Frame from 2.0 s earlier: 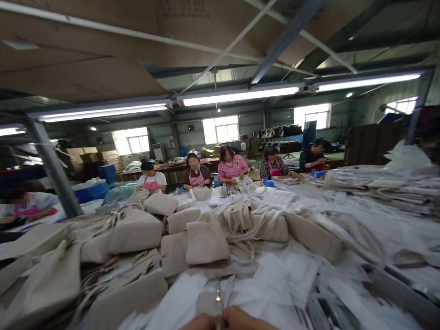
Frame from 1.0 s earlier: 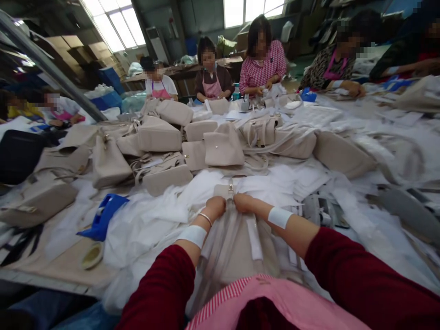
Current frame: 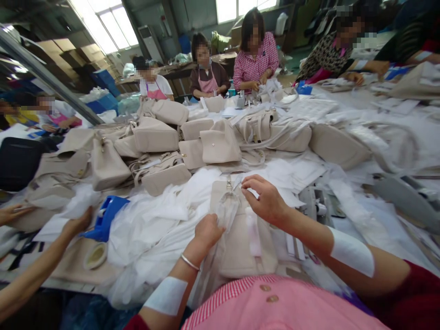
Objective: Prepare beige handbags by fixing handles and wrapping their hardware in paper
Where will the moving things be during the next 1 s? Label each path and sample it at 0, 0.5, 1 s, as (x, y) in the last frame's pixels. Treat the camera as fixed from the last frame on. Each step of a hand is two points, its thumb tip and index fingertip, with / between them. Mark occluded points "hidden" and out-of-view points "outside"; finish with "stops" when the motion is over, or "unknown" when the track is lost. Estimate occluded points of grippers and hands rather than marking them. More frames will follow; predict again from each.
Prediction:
left hand: (223, 229)/(216, 225) (225, 217)/(224, 218) (223, 212)/(222, 220)
right hand: (244, 192)/(240, 194) (222, 231)/(222, 236) (227, 215)/(225, 219)

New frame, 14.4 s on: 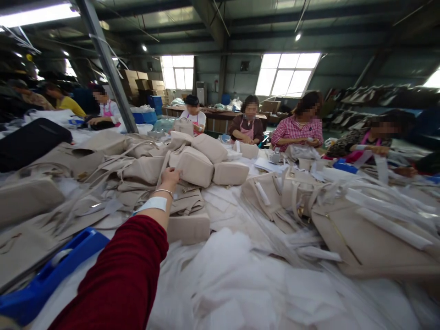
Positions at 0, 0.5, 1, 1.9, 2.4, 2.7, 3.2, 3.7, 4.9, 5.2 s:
beige handbag with gold zipper: (192, 167) (235, 190) hidden hidden outside outside outside outside stops
left hand: (181, 170)/(175, 168) (225, 131)/(219, 131) unknown

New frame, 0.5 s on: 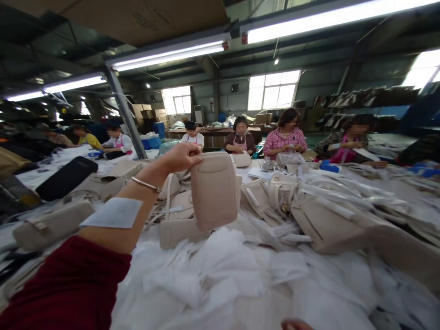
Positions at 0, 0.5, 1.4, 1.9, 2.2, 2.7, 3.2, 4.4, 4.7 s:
beige handbag with gold zipper: (214, 190) outside outside outside outside outside outside stops
left hand: (203, 160)/(201, 160) outside outside unknown

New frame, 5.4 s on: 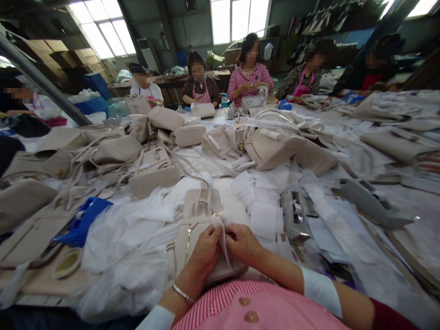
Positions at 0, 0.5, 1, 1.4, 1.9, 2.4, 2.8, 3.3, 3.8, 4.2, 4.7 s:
small white wrapping paper: (220, 229) (219, 229) (218, 230) (219, 226) (221, 225) (225, 223) (228, 227) (232, 231) (237, 235) (234, 231) (240, 228)
left hand: (222, 225)/(227, 224) (218, 224)/(222, 220) (218, 225)/(223, 222) (222, 225)/(222, 230) (222, 226)/(225, 231) (227, 229)/(228, 230) (231, 239)/(235, 226) (234, 234)/(236, 241) (241, 245)/(240, 245) (236, 235)/(235, 247) (242, 233)/(239, 240)
right hand: (226, 235)/(227, 244) (226, 239)/(228, 246) (224, 239)/(226, 245) (222, 223)/(226, 230) (229, 230)/(221, 214) (231, 229)/(229, 231) (233, 228)/(228, 222) (235, 229)/(232, 226) (233, 232)/(239, 236) (271, 213)/(266, 216) (306, 225)/(304, 230)

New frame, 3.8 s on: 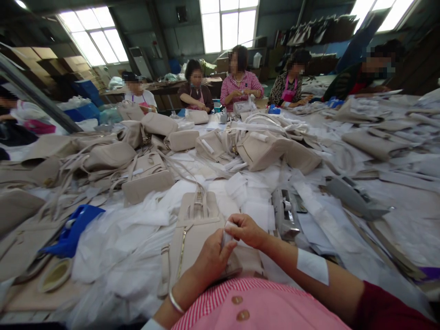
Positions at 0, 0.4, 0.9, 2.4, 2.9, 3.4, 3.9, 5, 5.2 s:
small white wrapping paper: (229, 232) (226, 228) (232, 226) (238, 234) (232, 233) (227, 241) (225, 240) (235, 239) (237, 239)
left hand: (233, 241)/(232, 241) (228, 232)/(228, 244) (234, 229)/(232, 237) (234, 241)/(239, 225) (233, 234)/(237, 228) (229, 230)/(234, 228) (227, 230)/(232, 221) (234, 248)/(238, 253) (235, 249)/(238, 258)
right hand: (225, 229)/(231, 233) (260, 209)/(257, 213) (295, 221)/(293, 226) (239, 233)/(243, 243) (237, 234)/(237, 239) (235, 231)/(234, 238) (232, 232)/(229, 234) (238, 245)/(234, 243) (232, 248)/(232, 245)

